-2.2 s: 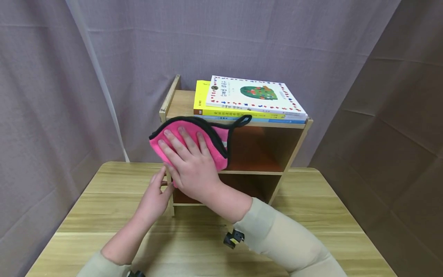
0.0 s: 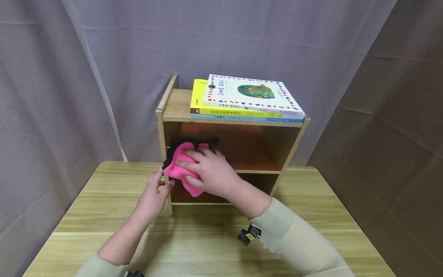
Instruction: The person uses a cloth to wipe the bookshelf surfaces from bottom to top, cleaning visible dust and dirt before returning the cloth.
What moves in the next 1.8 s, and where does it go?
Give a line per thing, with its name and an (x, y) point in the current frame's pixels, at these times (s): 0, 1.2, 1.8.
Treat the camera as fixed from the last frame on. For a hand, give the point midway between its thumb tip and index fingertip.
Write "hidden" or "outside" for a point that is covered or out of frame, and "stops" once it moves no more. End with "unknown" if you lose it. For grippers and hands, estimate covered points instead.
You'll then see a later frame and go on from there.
pink cloth with black trim: (190, 164) (181, 163) (169, 118)
right hand: (187, 170) (184, 170) (172, 128)

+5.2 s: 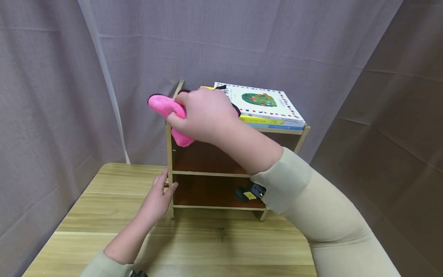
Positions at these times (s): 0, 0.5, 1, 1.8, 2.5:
pink cloth with black trim: (183, 114) (184, 117) (186, 117) (188, 110) (190, 105)

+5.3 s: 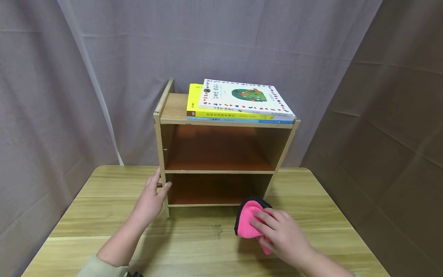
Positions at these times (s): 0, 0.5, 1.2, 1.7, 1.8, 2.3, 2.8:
pink cloth with black trim: (254, 221) (254, 221) (252, 234) (254, 243) stops
right hand: (262, 225) (261, 223) (257, 232) (259, 235) (260, 236) (257, 237) (256, 237)

